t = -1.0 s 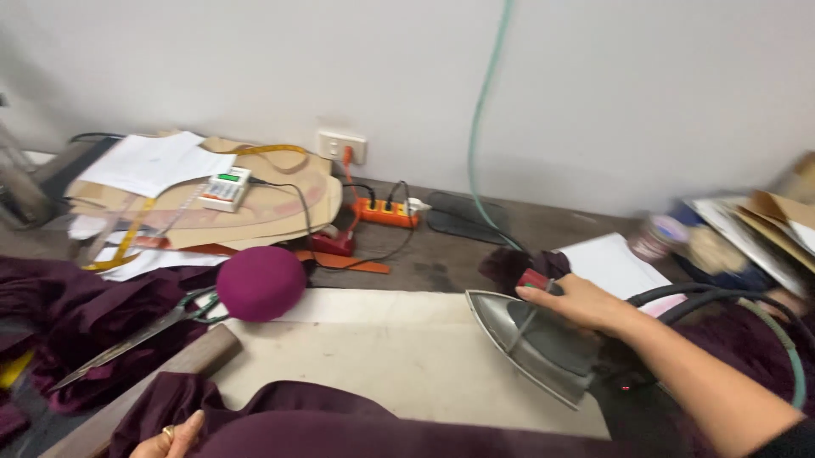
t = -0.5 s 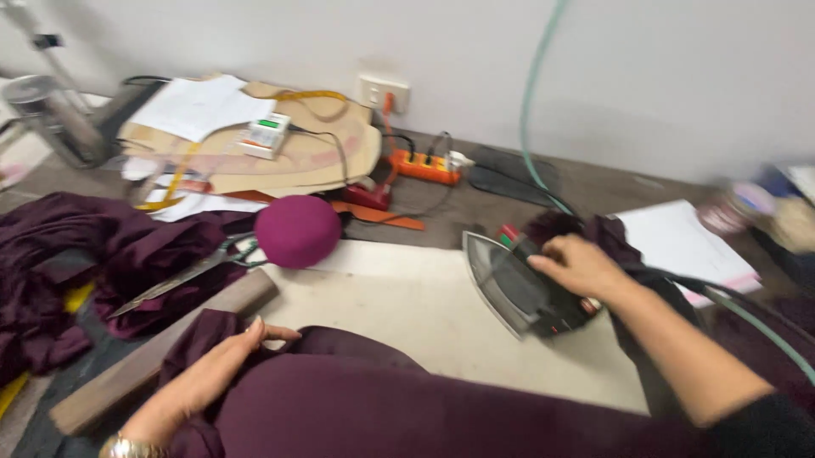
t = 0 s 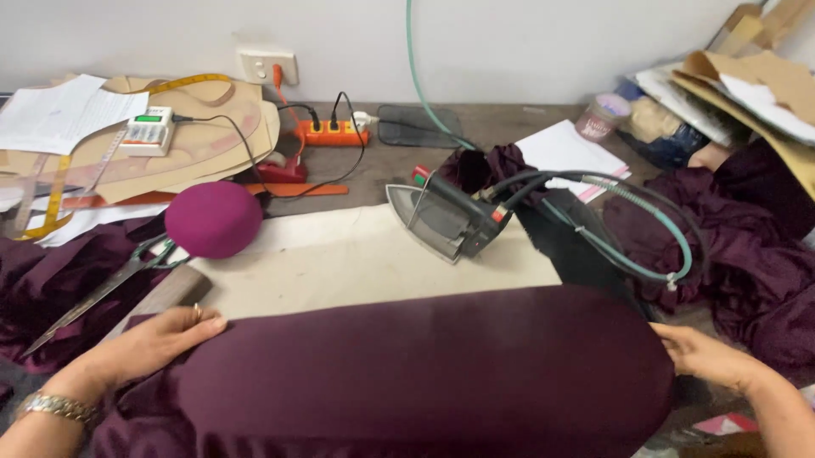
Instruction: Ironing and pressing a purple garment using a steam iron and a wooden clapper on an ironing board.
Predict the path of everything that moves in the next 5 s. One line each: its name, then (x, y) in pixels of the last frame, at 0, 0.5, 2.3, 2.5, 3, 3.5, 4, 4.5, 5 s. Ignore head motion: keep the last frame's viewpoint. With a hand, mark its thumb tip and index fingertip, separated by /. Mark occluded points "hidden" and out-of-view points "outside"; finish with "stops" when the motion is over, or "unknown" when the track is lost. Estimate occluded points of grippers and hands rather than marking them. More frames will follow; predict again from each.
steam iron: (446, 216) (446, 216) (446, 216) (446, 216) (446, 216) (440, 215) (443, 213) (546, 284) (379, 395)
purple garment: (401, 375) (410, 381) (453, 316) (426, 351) (416, 369) (383, 369) (371, 347) (390, 379) (355, 403)
left hand: (223, 324)/(219, 333) (195, 304)/(181, 321) (194, 188)/(189, 205) (249, 236)/(231, 249) (178, 348)/(201, 366) (162, 362)/(170, 375) (354, 393)/(341, 332) (175, 431)/(194, 360) (180, 398)/(188, 378)
right hand: (662, 366)/(627, 337) (731, 314)/(717, 301) (778, 223)/(728, 253) (677, 261)/(671, 251) (626, 285)/(599, 294) (458, 205)/(460, 181) (418, 188)/(444, 195) (550, 222)/(615, 257) (387, 318)/(443, 319)

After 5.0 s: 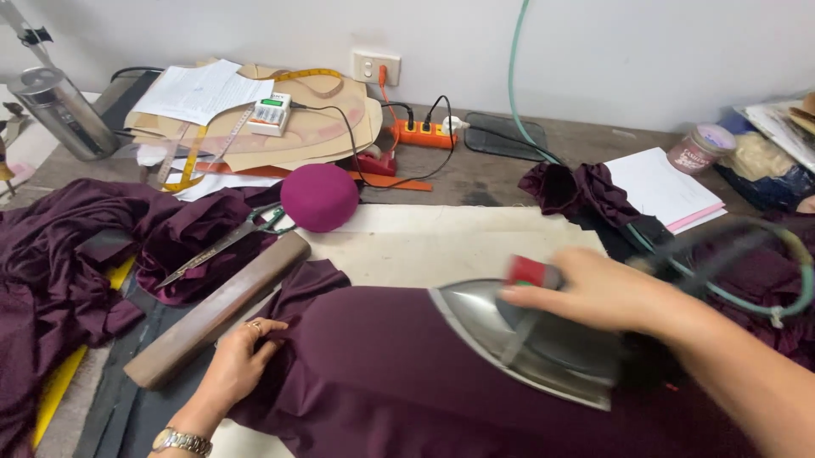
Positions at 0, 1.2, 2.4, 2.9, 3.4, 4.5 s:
steam iron: (548, 337) (770, 256) (586, 198) stops
purple garment: (427, 382) (472, 328) (494, 352) (512, 362) (533, 307) (498, 337)
left hand: (279, 343)/(286, 328) (260, 342)/(281, 314) (315, 309)/(324, 281) (345, 246)/(331, 253) (271, 165)/(271, 160) (260, 311)/(244, 337)
right hand: (502, 294)/(557, 304) (722, 222)/(773, 266) (725, 310)/(686, 344) outside outside (735, 315)/(770, 353)

